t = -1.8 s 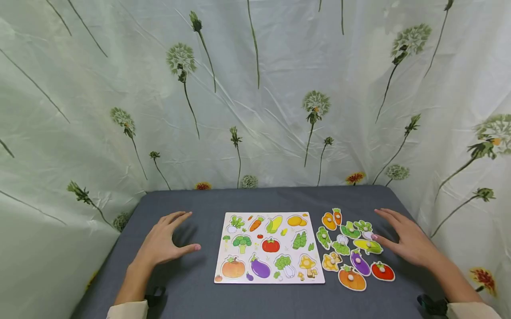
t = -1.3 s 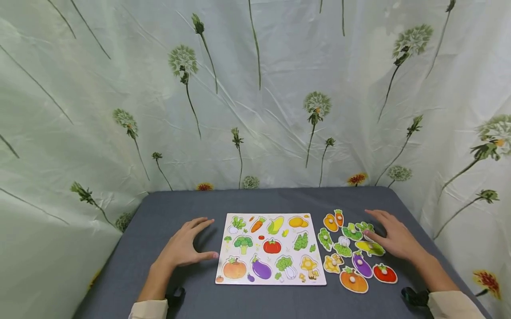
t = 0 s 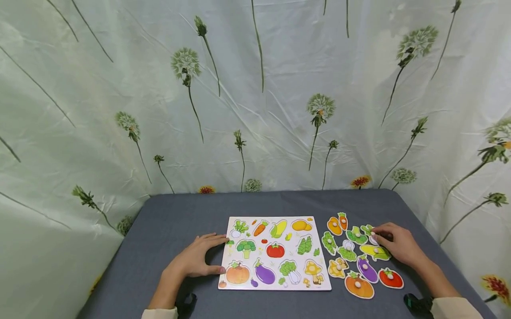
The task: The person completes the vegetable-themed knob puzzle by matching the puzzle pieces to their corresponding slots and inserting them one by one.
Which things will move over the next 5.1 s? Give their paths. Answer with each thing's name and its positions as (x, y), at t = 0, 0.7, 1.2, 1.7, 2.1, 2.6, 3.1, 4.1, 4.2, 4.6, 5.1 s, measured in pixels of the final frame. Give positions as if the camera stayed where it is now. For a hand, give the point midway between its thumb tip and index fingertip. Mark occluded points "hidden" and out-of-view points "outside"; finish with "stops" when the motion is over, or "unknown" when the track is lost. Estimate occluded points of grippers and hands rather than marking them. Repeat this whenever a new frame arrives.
white radish puzzle piece: (370, 234) (361, 226) (337, 221) (314, 219) (296, 220) (275, 222) (256, 226) (237, 230) stops
right hand: (371, 237) (362, 228) (338, 222) (314, 221) (295, 222) (274, 223) (255, 227) (236, 231) stops

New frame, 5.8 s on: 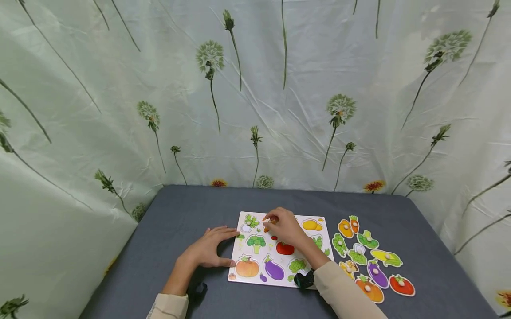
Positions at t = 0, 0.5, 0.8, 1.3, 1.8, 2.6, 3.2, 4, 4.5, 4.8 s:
green broccoli puzzle piece: (367, 240) (367, 240) (367, 240) (367, 240) (367, 240) (367, 240) (365, 240) (366, 237) (355, 232) (347, 230)
right hand: (262, 223) (277, 223) (292, 224) (328, 226) (359, 231) (366, 241) (366, 244) (367, 238) (357, 234) (348, 233)

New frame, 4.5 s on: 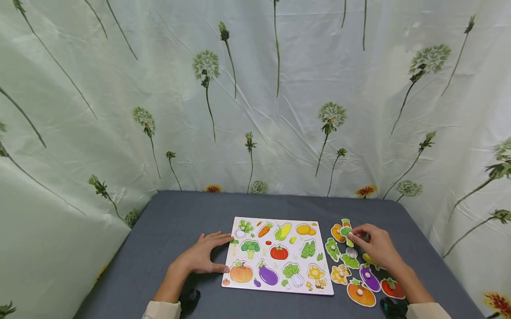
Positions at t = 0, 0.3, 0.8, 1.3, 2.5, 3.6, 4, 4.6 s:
green broccoli puzzle piece: (347, 235) (339, 233) (314, 232) (287, 234) (250, 244) stops
right hand: (349, 238) (340, 237) (314, 235) (286, 237) (249, 247) (246, 250) (249, 247) (262, 240)

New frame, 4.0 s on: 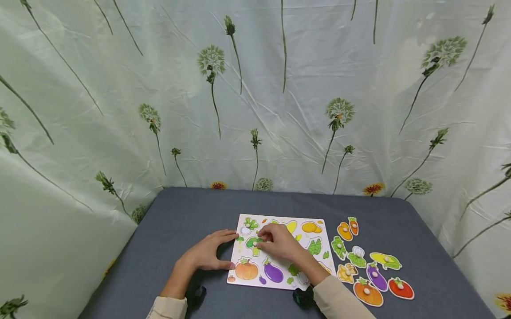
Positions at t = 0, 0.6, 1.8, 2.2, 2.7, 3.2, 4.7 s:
right hand: (254, 244) (268, 238) (332, 241) (353, 251) (383, 270) (395, 287) (401, 290)

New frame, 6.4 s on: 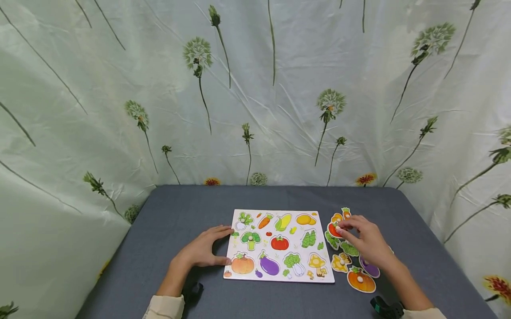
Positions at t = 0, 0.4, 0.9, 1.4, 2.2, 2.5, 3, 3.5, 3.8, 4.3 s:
red tomato puzzle piece: (337, 229) (323, 227) (302, 232) (284, 238) (280, 242) stops
right hand: (336, 232) (321, 230) (300, 234) (282, 239) (276, 243) (276, 244) (276, 244) (276, 243) (284, 239) (306, 225)

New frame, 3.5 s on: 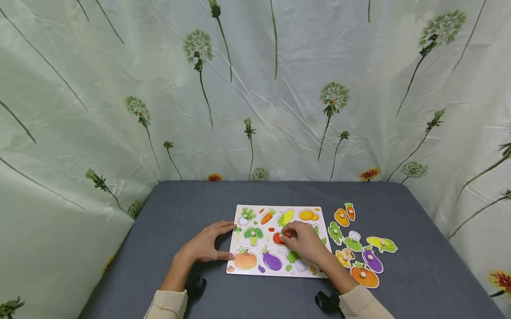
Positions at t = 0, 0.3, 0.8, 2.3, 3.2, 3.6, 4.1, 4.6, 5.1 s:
orange carrot puzzle piece: (350, 212) (350, 212) (350, 212) (350, 212) (351, 212) (355, 212) (351, 209) (338, 207) (318, 207)
right hand: (278, 239) (286, 235) (308, 221) (347, 214) (351, 215) (354, 214) (353, 212) (338, 208) (318, 208)

